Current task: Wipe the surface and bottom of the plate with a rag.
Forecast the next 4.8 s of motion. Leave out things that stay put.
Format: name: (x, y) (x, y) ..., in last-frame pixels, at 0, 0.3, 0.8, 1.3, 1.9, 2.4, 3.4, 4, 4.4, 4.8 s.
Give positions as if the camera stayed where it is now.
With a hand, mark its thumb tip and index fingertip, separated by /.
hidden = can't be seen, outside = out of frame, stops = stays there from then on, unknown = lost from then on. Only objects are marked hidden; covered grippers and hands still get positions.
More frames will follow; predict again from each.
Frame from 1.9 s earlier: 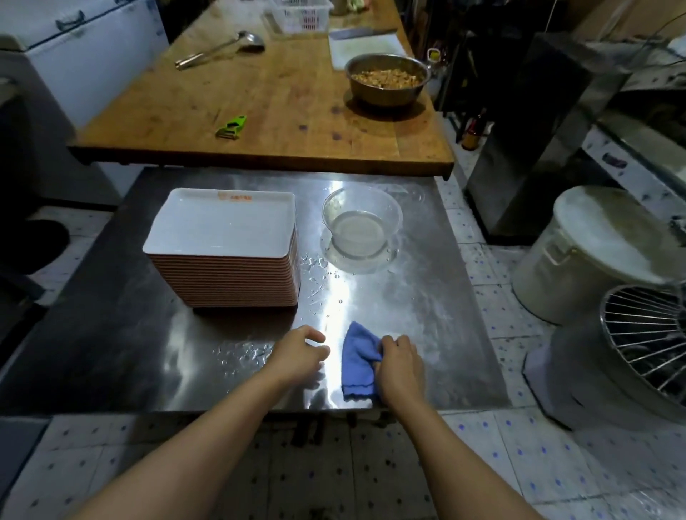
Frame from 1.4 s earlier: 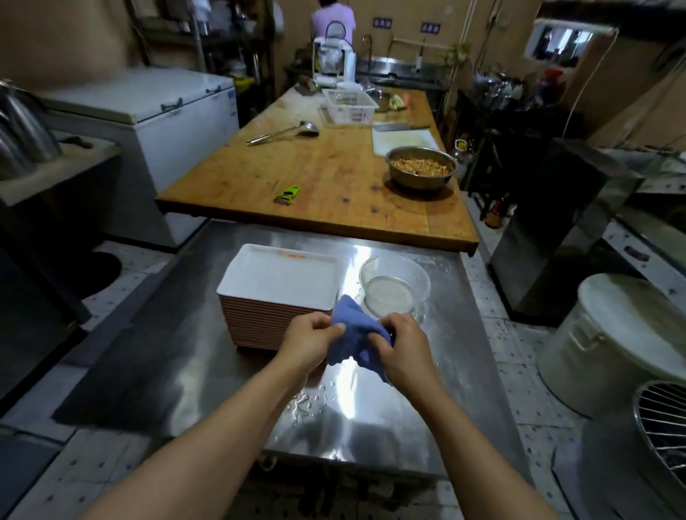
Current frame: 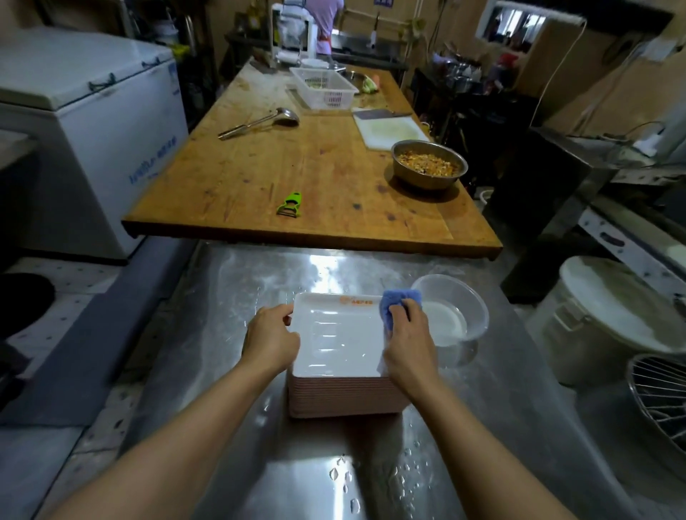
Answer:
blue rag: (397, 307) (339, 305) (320, 342) (309, 352) (404, 347) (364, 304) (407, 347) (402, 355) (449, 346) (470, 348)
white rectangular plate with red underside: (345, 335) (345, 335) (345, 335) (345, 335) (345, 335) (345, 335) (345, 335) (345, 335) (360, 336) (365, 332)
left hand: (288, 335)/(304, 314) (291, 337)/(296, 305) (290, 339)/(303, 308) (289, 339)/(297, 309) (297, 334)/(296, 309) (294, 342)/(296, 305) (296, 339)/(297, 307) (303, 341)/(280, 312) (379, 377)/(381, 363) (382, 354)/(379, 344)
right hand: (397, 329)/(393, 307) (342, 327)/(335, 306) (333, 349)/(317, 337) (324, 359)/(306, 354) (417, 385)/(404, 372) (361, 338)/(356, 308) (419, 371)/(398, 355) (425, 382)/(401, 367) (474, 370)/(455, 352) (493, 369)/(472, 347)

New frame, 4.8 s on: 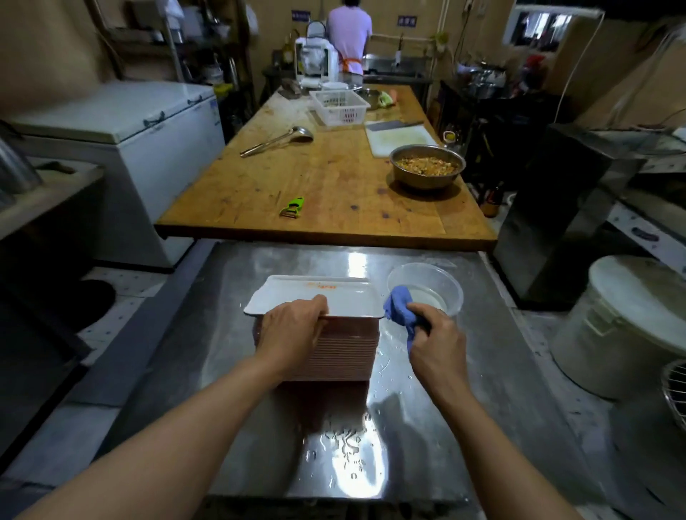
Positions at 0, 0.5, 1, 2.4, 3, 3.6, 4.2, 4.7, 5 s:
blue rag: (402, 310) (423, 238) (339, 180) (441, 277) (375, 257) (323, 258) (402, 306) (462, 361) (532, 392)
white rectangular plate with red underside: (315, 298) (351, 271) (348, 307) (358, 253) (356, 255) (355, 265) (344, 272) (375, 318) (475, 333)
left hand: (322, 313)/(322, 306) (327, 250)/(330, 258) (321, 255)/(336, 254) (297, 193)/(339, 207) (298, 217)/(349, 228) (287, 217)/(349, 234) (282, 224)/(328, 232) (366, 271)/(375, 266) (479, 351)/(504, 329)
right hand: (422, 328)/(405, 309) (429, 252)/(431, 222) (316, 222)/(315, 180) (436, 264)/(439, 234) (366, 283)/(363, 235) (325, 294)/(306, 247) (405, 311)/(395, 273) (472, 354)/(461, 348) (548, 332)/(518, 366)

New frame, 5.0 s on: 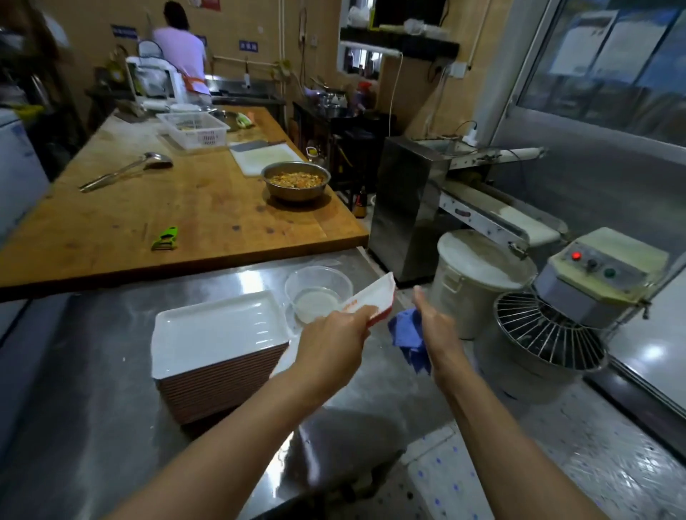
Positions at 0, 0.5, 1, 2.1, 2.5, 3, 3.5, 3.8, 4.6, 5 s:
blue rag: (409, 338) (430, 370) (410, 352) (311, 317) (252, 331) (245, 316) (167, 337) (177, 362) (259, 328) (257, 300)
white rectangular plate with red underside: (361, 306) (363, 362) (363, 367) (353, 368) stops
left hand: (367, 318)/(380, 296) (397, 372)/(395, 360) (351, 384)/(343, 368) (232, 344)/(223, 321) (152, 359)/(148, 343) (148, 364)/(149, 357) (157, 363)/(155, 351) (148, 369)/(161, 341) (222, 338)/(222, 319) (236, 357)/(225, 328)
right hand: (409, 291)/(398, 322) (413, 359)/(410, 363) (404, 360)/(410, 364) (309, 304)/(303, 306) (250, 324)/(262, 314) (250, 315)/(250, 299) (172, 340)/(166, 322) (192, 370)/(172, 361) (274, 332)/(263, 323) (268, 297)/(267, 289)

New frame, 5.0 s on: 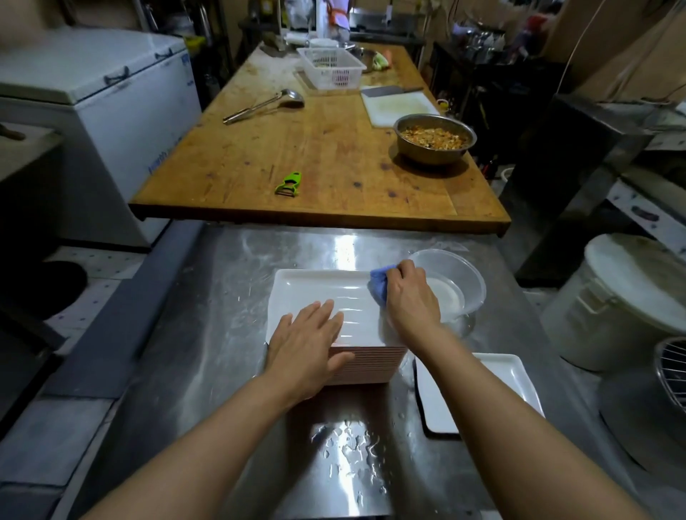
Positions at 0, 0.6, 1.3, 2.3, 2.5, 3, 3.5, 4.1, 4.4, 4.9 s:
blue rag: (381, 283) (441, 321) (409, 218) (403, 226) (392, 267) (441, 280) (474, 268) (443, 266) (353, 248) (395, 272)
white rectangular plate with red underside: (334, 308) (341, 307) (362, 295) (360, 288) (339, 268) (359, 250) (381, 276) (381, 262) (403, 284) (334, 288)
left hand: (349, 345)/(341, 306) (339, 325)/(341, 316) (342, 268)/(357, 259) (319, 255)/(339, 246) (304, 239)/(321, 228) (331, 232)/(339, 209) (297, 210)/(329, 223) (295, 222)/(338, 233) (313, 240)/(356, 237) (272, 256)/(312, 244)
right hand: (395, 284)/(393, 273) (467, 311)/(458, 299) (434, 221)/(441, 158) (408, 205)/(424, 156) (391, 253)/(401, 200) (433, 256)/(458, 227) (465, 252)/(462, 214) (430, 312)/(433, 257) (327, 288)/(329, 232) (397, 262)/(402, 216)

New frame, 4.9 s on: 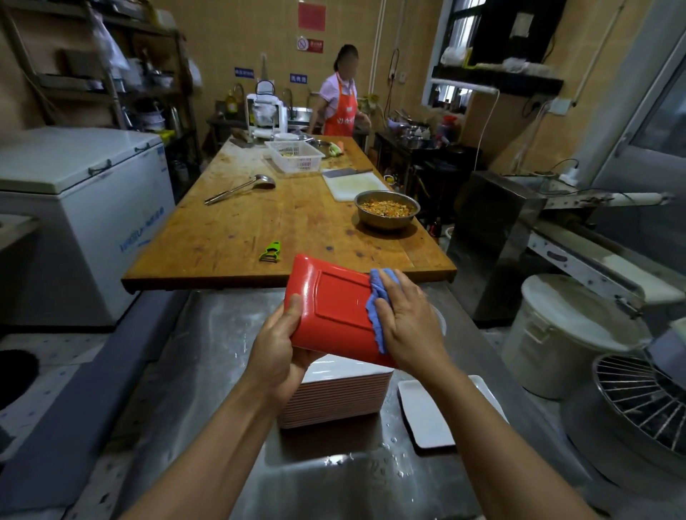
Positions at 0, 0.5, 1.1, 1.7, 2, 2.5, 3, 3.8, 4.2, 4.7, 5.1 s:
blue rag: (378, 303) (414, 342) (537, 375) (565, 453) (510, 465) (455, 465) (461, 462) (367, 335) (334, 355) (287, 331) (356, 322)
white rectangular plate with red underside: (345, 311) (347, 317) (465, 334) (498, 402) (472, 407) (453, 407) stops
left hand: (301, 295)/(323, 287) (289, 301)/(307, 299) (462, 351)/(473, 349) (504, 416)/(500, 422) (441, 405)/(457, 412) (400, 390)/(416, 362) (354, 393)/(367, 360) (280, 359)/(277, 341) (272, 371)/(280, 359) (282, 369)/(275, 347) (278, 369)/(276, 349)
right hand: (379, 296)/(378, 265) (422, 332)/(426, 304) (540, 368)/(530, 361) (528, 423)/(523, 427) (492, 435)/(499, 446) (454, 435)/(455, 444) (465, 433)/(465, 434) (364, 342)/(368, 337) (344, 365)/(340, 359) (290, 336)/(289, 336) (365, 319)/(363, 316)

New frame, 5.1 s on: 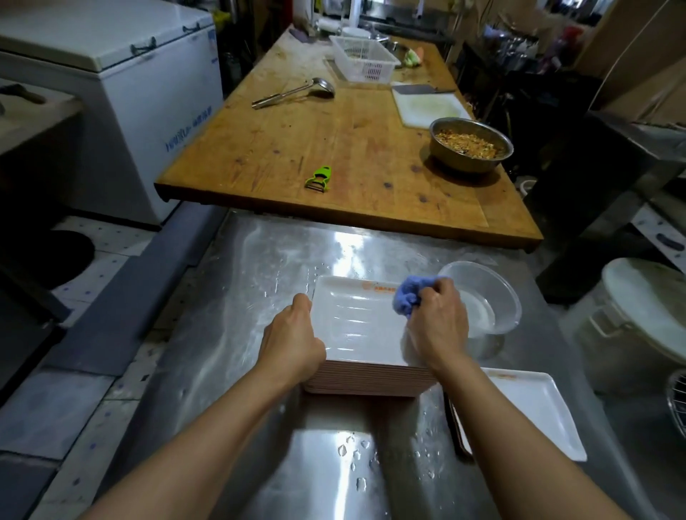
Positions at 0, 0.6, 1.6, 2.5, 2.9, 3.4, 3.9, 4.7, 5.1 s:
blue rag: (413, 293) (332, 287) (419, 311) (478, 334) (498, 349) (550, 313) (494, 225) (534, 249) (527, 302)
white rectangular plate with red underside: (370, 322) (370, 322) (370, 322) (370, 322) (380, 325) (447, 289) (459, 331) (474, 313) (458, 285)
left hand: (309, 333)/(309, 308) (309, 335)/(308, 306) (305, 337)/(309, 314) (391, 373)/(390, 348) (381, 365)/(388, 364) (426, 277)/(429, 289) (431, 281)/(452, 286) (422, 265)/(442, 275) (411, 245)/(421, 259)
right hand: (426, 292)/(423, 286) (340, 301)/(333, 288) (435, 308)/(425, 303) (500, 342)/(485, 337) (523, 363)/(503, 354) (563, 312)/(554, 304) (505, 232)/(508, 179) (564, 242)/(557, 198) (537, 302)/(540, 256)

